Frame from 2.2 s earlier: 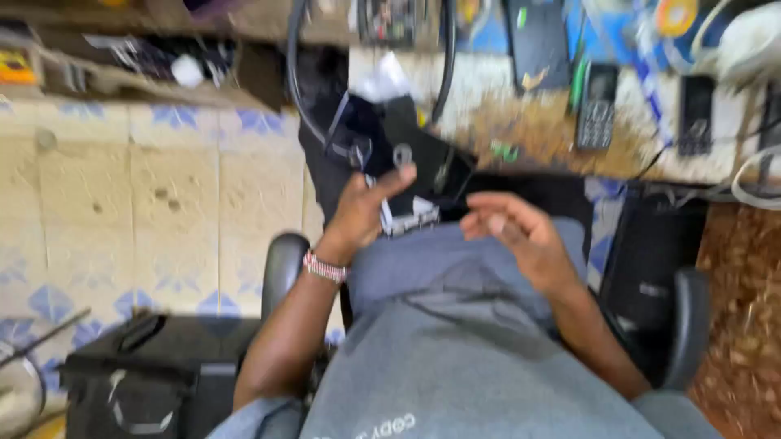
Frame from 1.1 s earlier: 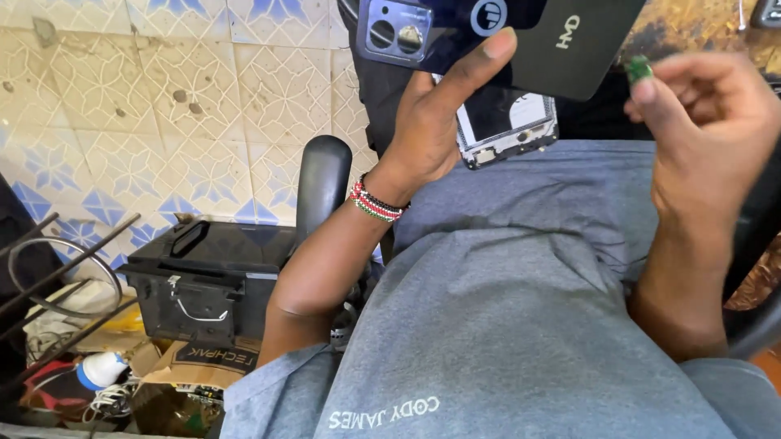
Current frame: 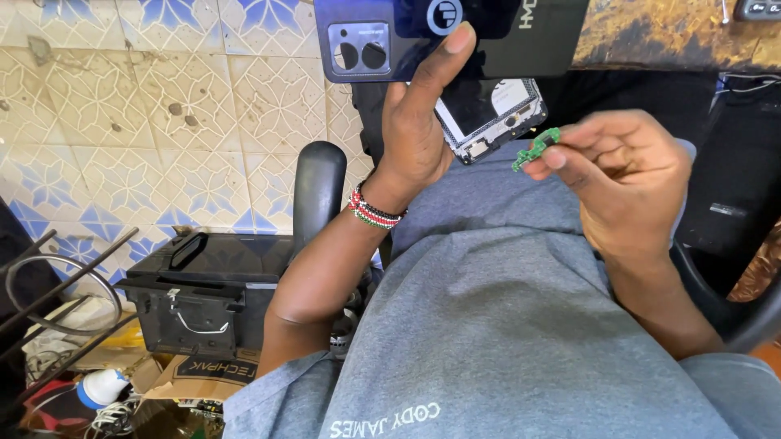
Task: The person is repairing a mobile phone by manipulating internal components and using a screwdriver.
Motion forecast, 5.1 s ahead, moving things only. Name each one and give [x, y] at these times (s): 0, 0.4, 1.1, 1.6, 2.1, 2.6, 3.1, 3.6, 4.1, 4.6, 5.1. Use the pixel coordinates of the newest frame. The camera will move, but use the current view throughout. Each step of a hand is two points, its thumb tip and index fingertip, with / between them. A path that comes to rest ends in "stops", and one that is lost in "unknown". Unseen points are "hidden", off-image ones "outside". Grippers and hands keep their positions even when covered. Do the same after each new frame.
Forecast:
black HMD phone back cover: [451, 27] [462, 25] [471, 32] [470, 32] [463, 33] [475, 31] [482, 34] [502, 51] [503, 39] [475, 27] [426, 10]
opened smartphone body: [481, 106] [488, 110] [494, 116] [496, 116] [495, 115] [498, 119] [497, 123] [503, 137] [507, 128] [491, 118] [472, 100]
small green circuit board: [536, 149] [531, 147] [534, 139] [533, 136] [529, 130] [528, 136] [528, 146] [522, 159] [523, 155] [506, 147] [500, 121]
left hand: [450, 62]/[467, 37] [467, 67]/[478, 43] [482, 92]/[491, 57] [483, 90]/[493, 55] [486, 88]/[484, 53] [488, 92]/[492, 57] [484, 92]/[496, 57] [512, 94]/[516, 67] [510, 89]/[521, 58] [485, 54]/[485, 21] [435, 33]/[448, 12]
right hand: [547, 154]/[566, 135] [542, 148]/[556, 126] [545, 140]/[563, 120] [543, 132]/[566, 119] [544, 128]/[559, 116] [540, 145]/[553, 109] [563, 142]/[545, 119] [548, 139]/[533, 128] [541, 130]/[534, 135] [531, 121]/[523, 130] [533, 97]/[521, 88]

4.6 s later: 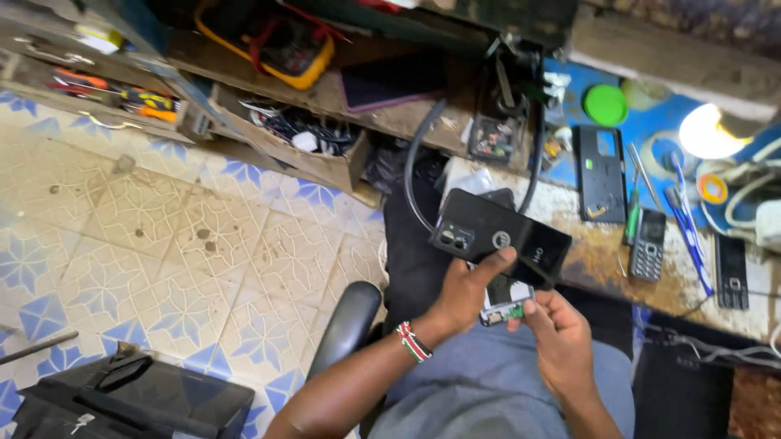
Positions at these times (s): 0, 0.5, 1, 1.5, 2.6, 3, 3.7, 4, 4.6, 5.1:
black HMD phone back cover: [503, 239] [483, 225] [475, 219] [483, 225] [501, 241] [503, 244] [505, 246] [510, 252] stops
opened smartphone body: [504, 290] [493, 277] [490, 273] [486, 278] [501, 292] [503, 296] stops
small green circuit board: [511, 312] [507, 296] [511, 290] [504, 297] [518, 315] [519, 316] stops
left hand: [509, 252]/[507, 238] [489, 235]/[492, 228] [479, 230]/[483, 230] [488, 235]/[486, 223] [496, 261]/[505, 252] [497, 278]/[507, 260] [505, 268]/[510, 256] [507, 282]/[517, 265] [507, 273]/[512, 257] [515, 267]/[515, 253]
right hand: [527, 299]/[520, 306] [527, 286]/[517, 281] [541, 268]/[530, 272] [533, 287]/[525, 276] [527, 325]/[545, 308] [526, 322]/[545, 306] [527, 328]/[542, 304] [526, 325]/[541, 302] [525, 329]/[542, 304] [532, 327]/[542, 306]

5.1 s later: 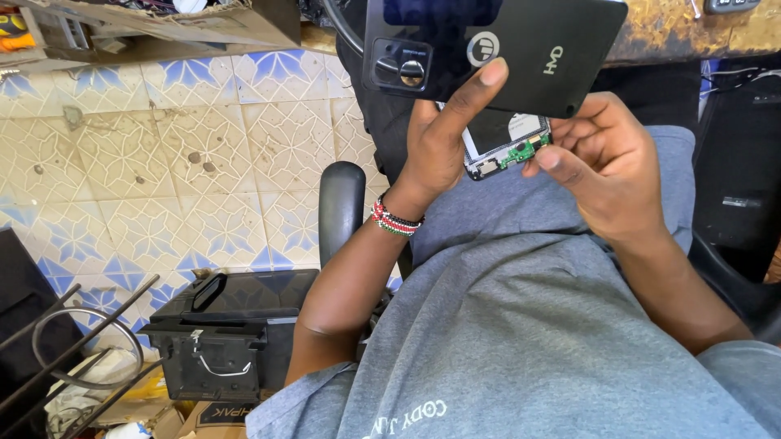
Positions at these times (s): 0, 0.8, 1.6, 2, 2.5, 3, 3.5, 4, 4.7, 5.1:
black HMD phone back cover: [491, 50] [509, 63] [509, 59] [518, 70] [493, 54] [480, 53] [487, 59] [491, 63] stops
opened smartphone body: [498, 129] [510, 139] [510, 136] [514, 148] [501, 131] [495, 129] [500, 133] [502, 137] stops
left hand: [500, 76]/[499, 53] [513, 102]/[523, 79] [509, 105]/[520, 80] [525, 105]/[532, 92] [487, 102]/[497, 69] [473, 91]/[489, 65] [485, 96]/[500, 72] [498, 94]/[503, 69] [496, 109]/[506, 78] [494, 108]/[507, 77]
right hand: [540, 155]/[553, 118] [540, 148]/[522, 152] [538, 147]/[519, 150] [537, 149]/[534, 167] [568, 159]/[535, 139] [538, 147]/[551, 148] [531, 148]/[541, 146] [562, 138]/[555, 119] [558, 150]/[549, 120] [555, 146]/[551, 124]

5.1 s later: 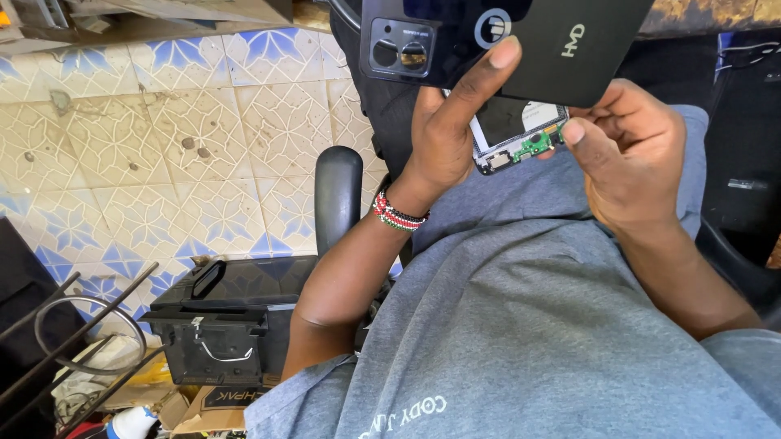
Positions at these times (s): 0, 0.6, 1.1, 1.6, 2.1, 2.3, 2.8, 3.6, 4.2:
black HMD phone back cover: [502, 37] [505, 38] [520, 50] [516, 49] [510, 45] [510, 44] [507, 46] [507, 51] [509, 55]
left hand: [498, 87]/[513, 52] [502, 93]/[515, 59] [516, 102]/[532, 72] [508, 101]/[531, 73] [505, 96]/[525, 66] [505, 99]/[523, 67] [500, 97]/[523, 66] [503, 104]/[521, 73] [505, 110]/[526, 79]
right hand: [565, 127]/[560, 104] [568, 130]/[557, 95] [563, 137]/[560, 96] [564, 134]/[562, 94] [565, 129]/[562, 96] [567, 129]/[564, 97] [566, 128]/[571, 113] stops

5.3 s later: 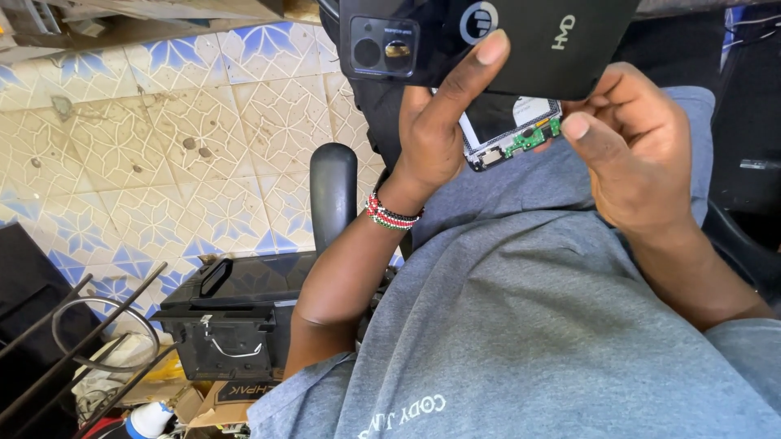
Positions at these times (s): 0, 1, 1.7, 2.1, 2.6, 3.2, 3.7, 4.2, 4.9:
black HMD phone back cover: [486, 33] [575, 69] [678, 205] [665, 197] [640, 213] [624, 219] [627, 220] stops
opened smartphone body: [503, 117] [592, 139] [756, 174] [696, 150] [647, 170] [634, 171] [636, 159] stops
small green circuit board: [532, 137] [640, 134] [761, 123] [689, 108] [626, 142] [613, 141] [622, 141] stops
left hand: [488, 78]/[499, 46] [625, 135]/[628, 92] [699, 169]/[690, 127] [669, 177]/[645, 191] [601, 176]/[605, 142] [619, 163]/[617, 140] [621, 161]/[625, 137] [622, 159]/[625, 140] [623, 160]/[629, 145]
right hand: [566, 124]/[559, 92] [678, 62]/[646, 58] [708, 170]/[697, 161] [724, 149]/[713, 85] [643, 206]/[657, 142] [654, 188]/[703, 95] [639, 141]/[635, 142] [629, 148]/[626, 143] [646, 153]/[632, 142]

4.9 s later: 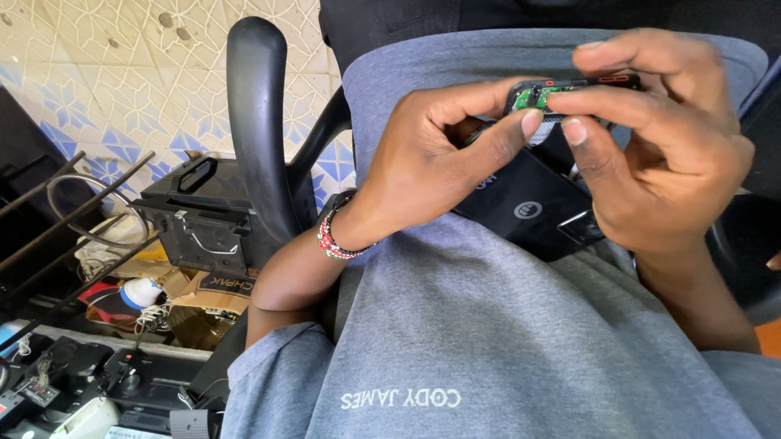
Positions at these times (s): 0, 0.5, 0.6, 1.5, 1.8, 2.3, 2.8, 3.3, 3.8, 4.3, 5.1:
opened smartphone body: [552, 124] [560, 133] [560, 137] [557, 141] [562, 137] [560, 137] [563, 133] [562, 137] stops
small green circuit board: [541, 98] [558, 116] [565, 120] [553, 127] [551, 123] [548, 121] [559, 116] [562, 122] [564, 124] [563, 126] [551, 125]
left hand: [534, 118]/[560, 96] [544, 140]/[566, 111] [545, 148]/[570, 112] [544, 151]/[564, 109] [544, 148]/[562, 104] [543, 146]/[560, 100] [544, 145]/[570, 102] [547, 150]/[570, 108] [547, 151]/[569, 106] [546, 153]/[572, 106] [543, 149]/[562, 106]
right hand: [568, 112]/[562, 93] [562, 125]/[587, 82] [564, 128]/[593, 88] [570, 126]/[594, 112] [572, 122]/[569, 117] [567, 129]/[568, 114] [600, 115]/[622, 81] [565, 127]/[589, 91] [565, 127]/[589, 91] [569, 132]/[588, 93] [580, 127]/[584, 108]

